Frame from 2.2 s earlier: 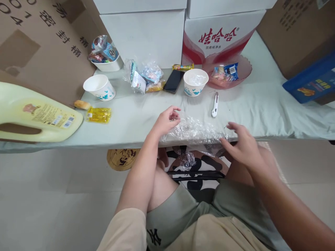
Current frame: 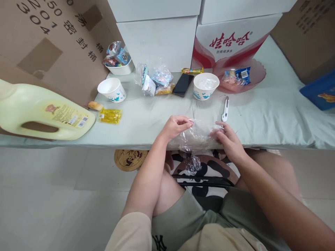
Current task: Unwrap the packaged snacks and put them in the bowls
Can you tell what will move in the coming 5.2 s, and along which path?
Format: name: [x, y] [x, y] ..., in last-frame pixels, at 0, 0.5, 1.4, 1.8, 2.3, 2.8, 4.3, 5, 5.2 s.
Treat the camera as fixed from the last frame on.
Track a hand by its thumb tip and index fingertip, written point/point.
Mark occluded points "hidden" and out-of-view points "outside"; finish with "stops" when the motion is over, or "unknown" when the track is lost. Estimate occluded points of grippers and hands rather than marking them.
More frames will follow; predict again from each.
clear plastic wrap sheet: [200, 136] [205, 135] [204, 136] [204, 141] [200, 138] [203, 128] [206, 83] stops
clear plastic wrap sheet: [161, 73] [161, 73] [161, 73] [161, 73] [161, 73] [161, 73] [161, 73] [167, 67] [189, 71]
blue snack packet: [161, 77] [161, 77] [161, 77] [161, 77] [161, 77] [161, 77] [161, 77] [173, 73] [196, 88]
left hand: [195, 124]/[191, 127] [199, 122]/[194, 116] [192, 130]/[193, 128] [196, 129]/[193, 132] [198, 137]/[198, 129] [204, 131]/[205, 119] [195, 121]/[198, 120] [192, 115]/[194, 112] [187, 103]/[188, 102]
right hand: [214, 132]/[213, 125] [221, 123]/[207, 128] [217, 131]/[217, 128] [232, 130]/[220, 139] [221, 135]/[219, 128] [202, 133]/[199, 128] [178, 68]/[190, 72] [177, 83]/[180, 66] [192, 104]/[199, 86]

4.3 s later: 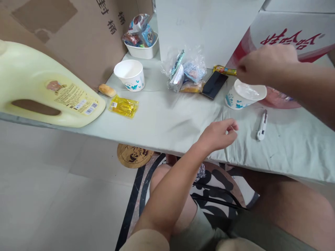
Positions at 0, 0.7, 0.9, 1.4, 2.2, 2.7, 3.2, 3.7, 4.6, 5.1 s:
clear plastic wrap sheet: [193, 64] [206, 59] [244, 70] [264, 148] [226, 129] [232, 127] [232, 130] [233, 132] [230, 133] [225, 139]
blue snack packet: [194, 71] [215, 69] [251, 94] [253, 158] [226, 121] [232, 123] [234, 128] [237, 133] [232, 133] [232, 133]
white utility knife: [262, 125] [262, 125] [262, 125] [262, 125] [262, 125] [269, 130] [262, 133] [295, 126] stops
left hand: [233, 134]/[236, 133] [229, 125]/[231, 123] [230, 111]/[228, 109] [266, 163]/[255, 150] [235, 126]/[225, 116] [239, 130]/[230, 116] unknown
right hand: [222, 62]/[234, 71] [218, 82]/[227, 61] [237, 113]/[255, 93] [271, 147]/[276, 128] [247, 146]/[241, 138] [270, 140]/[265, 136] [268, 146]/[264, 134] [244, 150]/[245, 134] [248, 151]/[243, 145] [235, 165]/[227, 160]

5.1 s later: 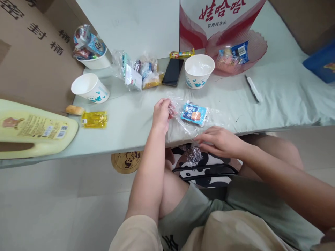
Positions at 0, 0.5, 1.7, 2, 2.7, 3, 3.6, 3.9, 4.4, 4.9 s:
clear plastic wrap sheet: [191, 121] [183, 122] [192, 120] [190, 118] [203, 121] [204, 121] [205, 121] [207, 121] [203, 123] [192, 119]
blue snack packet: [194, 113] [200, 119] [253, 35] [234, 58] stops
left hand: [171, 99]/[170, 104] [178, 97]/[178, 108] [166, 101]/[164, 104] [166, 101]/[163, 105] [184, 108]/[184, 114] [189, 112]/[186, 115] [190, 112]/[186, 115] [188, 105]/[189, 110] [177, 118]/[172, 121] [157, 125]/[148, 118]
right hand: [202, 140]/[196, 138] [193, 127]/[192, 116] [255, 39]/[257, 35] [248, 60]/[242, 56] [232, 117]/[227, 114] [233, 117]/[227, 114] [233, 118]/[228, 114] [233, 119]/[228, 108] [232, 125]/[225, 112] [229, 126]/[220, 116]

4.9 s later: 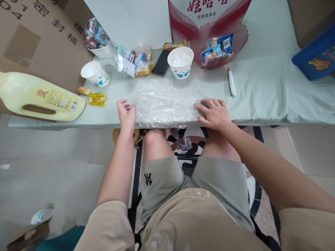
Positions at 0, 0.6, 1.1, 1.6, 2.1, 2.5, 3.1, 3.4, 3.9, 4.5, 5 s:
clear plastic wrap sheet: [166, 106] [172, 107] [179, 108] [182, 108] [187, 110] [190, 112] [197, 116] [191, 119] [202, 150] [196, 155] [196, 155]
left hand: [137, 108]/[130, 102] [157, 119]/[161, 115] [162, 126]/[164, 114] [158, 122]/[158, 118] [159, 110]/[156, 104] [166, 108]/[158, 96] [169, 114]/[170, 99] [165, 113]/[163, 98] [189, 154]/[200, 171] [196, 170]/[195, 161] [186, 162]/[179, 147]
right hand: [199, 115]/[195, 106] [203, 117]/[197, 103] [197, 118]/[194, 119] [204, 119]/[207, 109] [217, 109]/[216, 117] [219, 115]/[218, 118] [216, 128]/[234, 115] [212, 126]/[226, 114] [215, 151]/[223, 146] [219, 184]/[220, 156] [208, 170]/[214, 155]

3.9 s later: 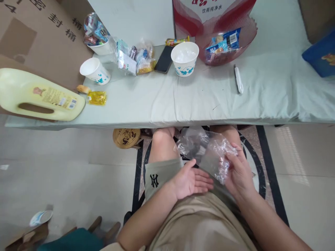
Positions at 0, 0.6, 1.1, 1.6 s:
clear plastic wrap sheet: [208, 150] [203, 156] stops
left hand: [194, 155]/[206, 172] [205, 172]/[201, 162] [192, 163]/[184, 148] [191, 169]/[194, 161]
right hand: [224, 151]/[231, 146] [229, 187]/[228, 156] [216, 172]/[222, 155] [218, 167]/[224, 157]

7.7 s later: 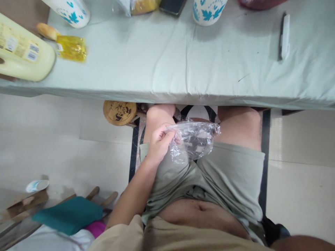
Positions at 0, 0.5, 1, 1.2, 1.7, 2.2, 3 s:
clear plastic wrap sheet: [192, 139] [190, 137] [203, 126] [212, 126] [227, 105] [206, 52] [203, 47]
left hand: [176, 131]/[176, 135] [170, 129]/[170, 133] [180, 115]/[180, 116] [199, 127]/[193, 125] [210, 96]/[202, 95] [197, 52]/[193, 39] [205, 38]/[195, 42]

